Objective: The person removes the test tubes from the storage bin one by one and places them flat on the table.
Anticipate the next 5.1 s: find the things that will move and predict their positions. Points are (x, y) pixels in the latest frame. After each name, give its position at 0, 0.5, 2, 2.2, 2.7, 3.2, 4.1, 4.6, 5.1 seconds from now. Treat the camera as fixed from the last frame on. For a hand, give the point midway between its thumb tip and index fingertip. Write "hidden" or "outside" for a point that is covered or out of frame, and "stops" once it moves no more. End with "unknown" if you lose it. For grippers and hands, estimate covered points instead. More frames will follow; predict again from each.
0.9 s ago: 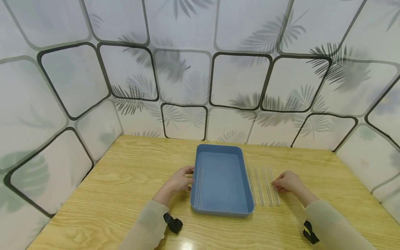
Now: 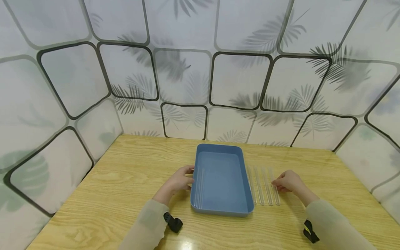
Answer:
right hand: (274, 185) (274, 185) (253, 172) (250, 172) (243, 172) (235, 177) (223, 183) (218, 186) (213, 186)

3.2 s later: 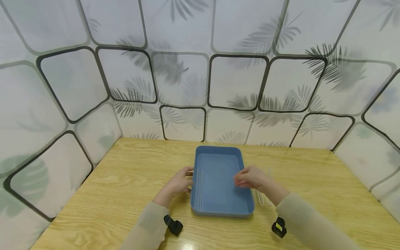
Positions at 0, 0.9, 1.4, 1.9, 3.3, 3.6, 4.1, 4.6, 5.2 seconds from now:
right hand: (234, 178) (222, 184) (217, 187) (212, 187) (205, 189) (203, 189) stops

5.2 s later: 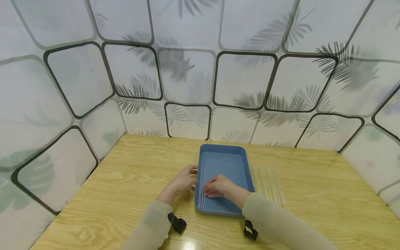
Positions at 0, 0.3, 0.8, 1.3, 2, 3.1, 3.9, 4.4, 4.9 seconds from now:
clear test tube: (204, 188) (204, 188) (206, 185) (208, 179) (221, 176) (251, 174) (272, 180) (281, 183) (287, 185)
right hand: (204, 188) (204, 188) (206, 184) (208, 178) (221, 175) (250, 173) (270, 178) (278, 181) (284, 184)

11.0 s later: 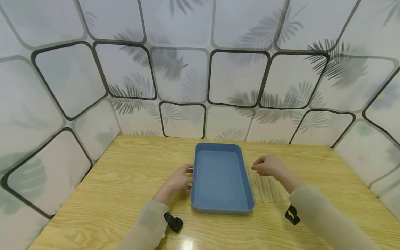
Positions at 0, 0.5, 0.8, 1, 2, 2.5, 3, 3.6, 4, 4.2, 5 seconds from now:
right hand: (253, 167) (239, 167) (234, 168) (232, 169) (219, 180) (209, 183) (202, 183) (200, 182) (200, 183) (199, 184) (196, 186)

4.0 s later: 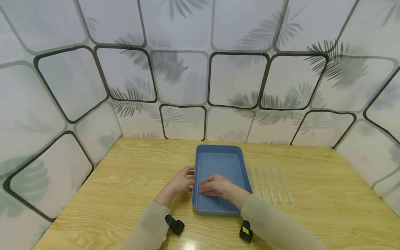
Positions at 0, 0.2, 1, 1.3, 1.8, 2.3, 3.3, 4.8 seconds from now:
clear test tube: (198, 188) (198, 188) (198, 188) (198, 188) (200, 186) (203, 184) (228, 181) (266, 182)
right hand: (201, 184) (200, 185) (197, 188) (197, 188) (199, 183) (202, 181) (227, 180) (264, 182)

